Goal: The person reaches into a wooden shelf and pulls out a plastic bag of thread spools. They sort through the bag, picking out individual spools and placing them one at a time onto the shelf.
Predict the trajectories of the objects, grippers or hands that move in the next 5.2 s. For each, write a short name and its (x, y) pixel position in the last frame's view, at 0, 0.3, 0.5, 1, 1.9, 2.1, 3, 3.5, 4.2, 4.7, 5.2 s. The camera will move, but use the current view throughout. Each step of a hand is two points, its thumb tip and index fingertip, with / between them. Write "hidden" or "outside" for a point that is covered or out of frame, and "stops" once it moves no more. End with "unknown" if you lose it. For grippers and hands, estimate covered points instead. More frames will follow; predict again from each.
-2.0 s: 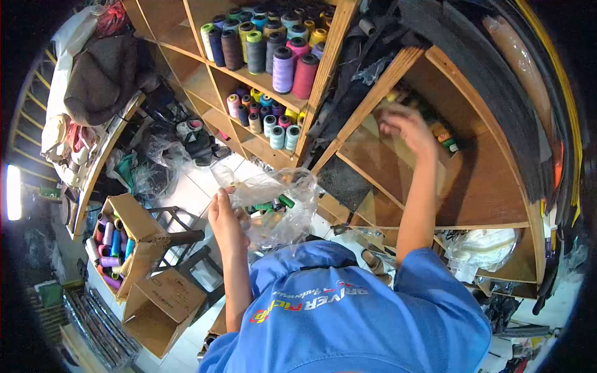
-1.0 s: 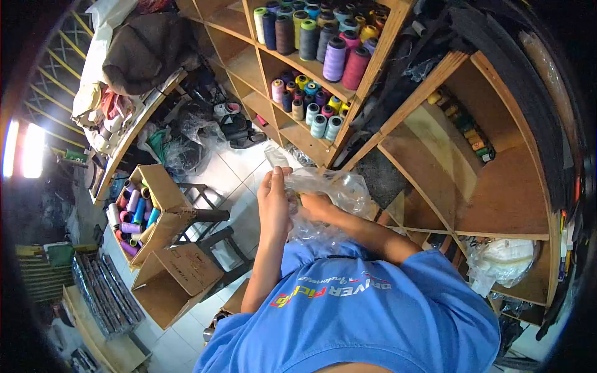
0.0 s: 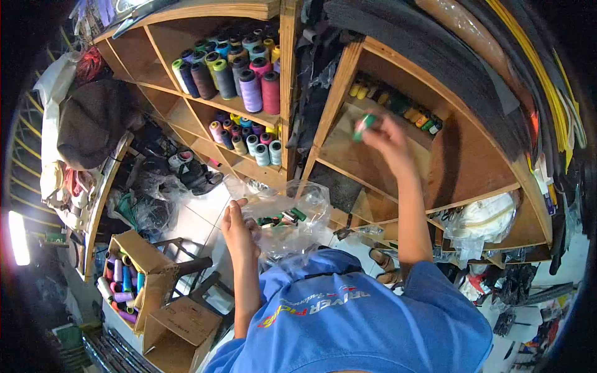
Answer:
clear plastic bag of thread spools: (285, 220) (277, 224) (270, 223) (263, 222) (263, 234) (268, 238) (279, 226) (269, 222) (272, 226) (269, 234) (268, 226)
left hand: (231, 202)/(244, 202) (221, 210)/(235, 209) (215, 215)/(228, 213) (209, 215)/(224, 213) (216, 220)/(234, 218) (214, 220)/(229, 219) (224, 214)/(239, 214) (215, 216)/(230, 213) (219, 209)/(233, 208) (219, 218)/(236, 216) (216, 214)/(233, 213)
right hand: (364, 133)/(365, 119) (377, 100)/(382, 103) (365, 96)/(374, 100) (372, 98)/(371, 102) (239, 226)/(237, 224) (240, 236)/(236, 224) (389, 101)/(400, 99) (373, 99)/(383, 101) (323, 178)/(311, 183) (247, 233)/(242, 230) (271, 243)/(264, 233)

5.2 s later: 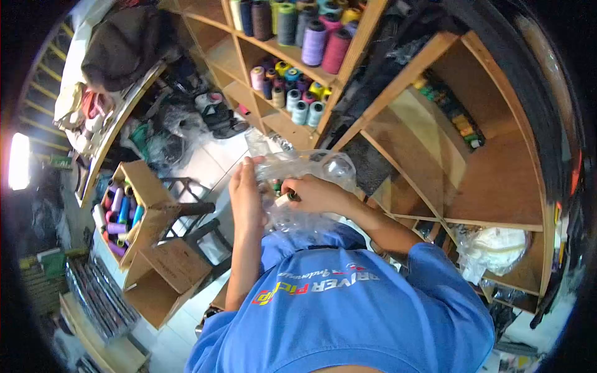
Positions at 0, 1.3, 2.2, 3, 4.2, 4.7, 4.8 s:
pale thread spool: (285, 199) (438, 101) hidden hidden hidden hidden hidden
right hand: (294, 205)/(288, 192) (441, 99)/(451, 95) (300, 188)/(288, 177) (296, 194)/(297, 182) (452, 104)/(458, 98) (447, 101)/(456, 96) (447, 102)/(456, 97)

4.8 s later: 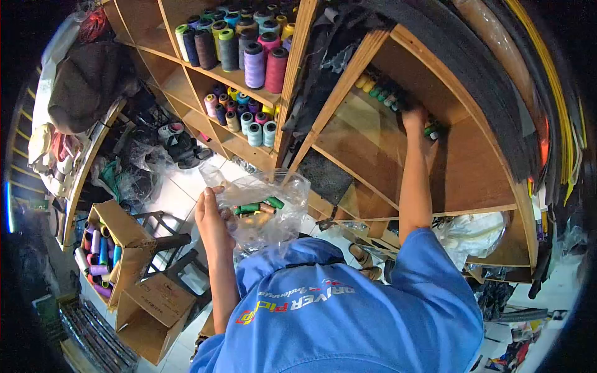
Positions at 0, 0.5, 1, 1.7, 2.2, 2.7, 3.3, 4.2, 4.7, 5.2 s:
clear plastic bag of thread spools: (263, 209) (265, 211) (257, 211) (263, 218) (265, 215) (267, 215) (261, 212) (263, 215) (271, 212) (275, 212)
small green thread spool: (248, 208) (248, 210) (238, 208) (247, 216) (252, 221) (407, 125) hidden hidden hidden hidden
small green thread spool: hidden hidden hidden hidden hidden (249, 212) (246, 211) (246, 211) (260, 210) (413, 120)
left hand: (205, 189)/(221, 191) (208, 191)/(224, 193) (205, 189)/(220, 189) (209, 197)/(226, 200) (206, 192)/(222, 194) (211, 190)/(226, 193) (201, 196)/(217, 197) (209, 191)/(225, 192) (215, 194)/(230, 196) (221, 191)/(233, 192)
right hand: (399, 100)/(408, 93) (403, 103)/(409, 94) (314, 179)/(302, 178) (250, 231)/(244, 214) (256, 232)/(253, 214) (410, 124)/(414, 111) (405, 109)/(417, 105) (260, 215)/(259, 212) (270, 222)/(270, 209) (419, 124)/(421, 116)

